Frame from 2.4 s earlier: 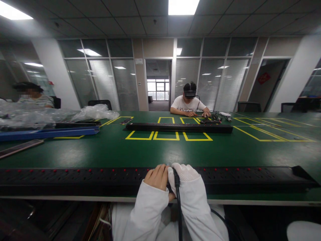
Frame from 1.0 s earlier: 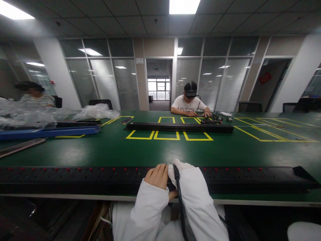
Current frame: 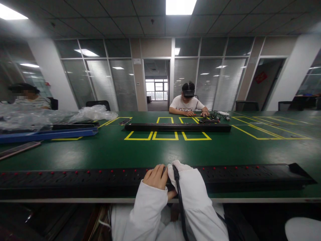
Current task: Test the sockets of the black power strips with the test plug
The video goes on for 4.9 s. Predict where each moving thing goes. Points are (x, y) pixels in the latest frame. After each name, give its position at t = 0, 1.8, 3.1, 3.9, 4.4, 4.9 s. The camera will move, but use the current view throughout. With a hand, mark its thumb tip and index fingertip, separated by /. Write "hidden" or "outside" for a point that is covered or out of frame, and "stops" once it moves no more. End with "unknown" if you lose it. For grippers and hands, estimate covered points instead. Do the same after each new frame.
black test plug with cable: (175, 172) (188, 171) (173, 174) stops
long black power strip with red indicators: (157, 182) (155, 182) (148, 182) stops
left hand: (167, 186)/(168, 167) (184, 185)/(176, 166) (170, 183)/(167, 166) stops
right hand: (171, 172)/(176, 166) (180, 168)/(184, 165) (169, 172)/(175, 167) (170, 175)/(174, 167) stops

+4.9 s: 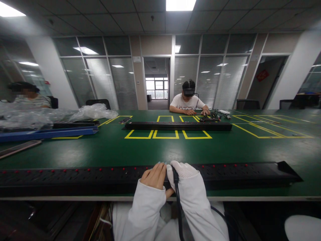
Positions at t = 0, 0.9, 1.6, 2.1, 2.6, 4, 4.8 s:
left hand: (171, 182)/(167, 165) (168, 183)/(168, 165) (163, 178)/(167, 164) stops

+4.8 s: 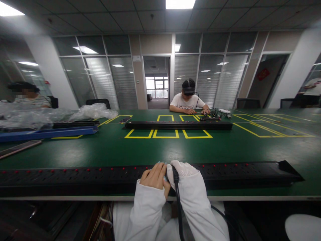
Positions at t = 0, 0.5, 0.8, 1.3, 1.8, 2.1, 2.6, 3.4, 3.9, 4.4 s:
black test plug with cable: (175, 173) (174, 171) (175, 175) (175, 175) (178, 171) (183, 174) (199, 164) (186, 172) (184, 173) (182, 174)
long black power strip with red indicators: (149, 179) (150, 179) (150, 179) (149, 180) (150, 179) (150, 180) (149, 180) (149, 180) (147, 180) (142, 180)
left hand: (162, 178)/(167, 164) (163, 178)/(167, 164) (163, 179)/(167, 163) (163, 178)/(167, 164) (162, 177)/(167, 163) (162, 178)/(167, 163) (164, 176)/(168, 162) (182, 180)/(177, 164) (180, 180)/(177, 164) (170, 180)/(173, 165)
right hand: (170, 173)/(175, 165) (170, 170)/(175, 164) (170, 171)/(176, 165) (169, 171)/(176, 164) (171, 167)/(177, 163) (176, 164)/(179, 160) (193, 161)/(192, 159) (179, 168)/(184, 163) unknown

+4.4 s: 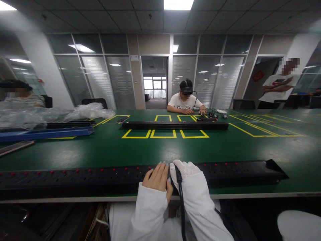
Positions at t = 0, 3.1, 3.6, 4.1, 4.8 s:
black test plug with cable: (178, 173) hidden hidden hidden (198, 162)

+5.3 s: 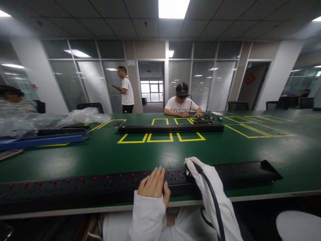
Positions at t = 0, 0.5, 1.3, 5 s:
black test plug with cable: (194, 168) (187, 177) (187, 177) (178, 168)
left hand: (163, 181)/(166, 168) (177, 182)/(177, 167) (179, 184)/(178, 169) (172, 174)/(171, 159)
right hand: (186, 166)/(188, 164) (180, 171)/(184, 167) (180, 172)/(185, 167) (173, 165)/(178, 159)

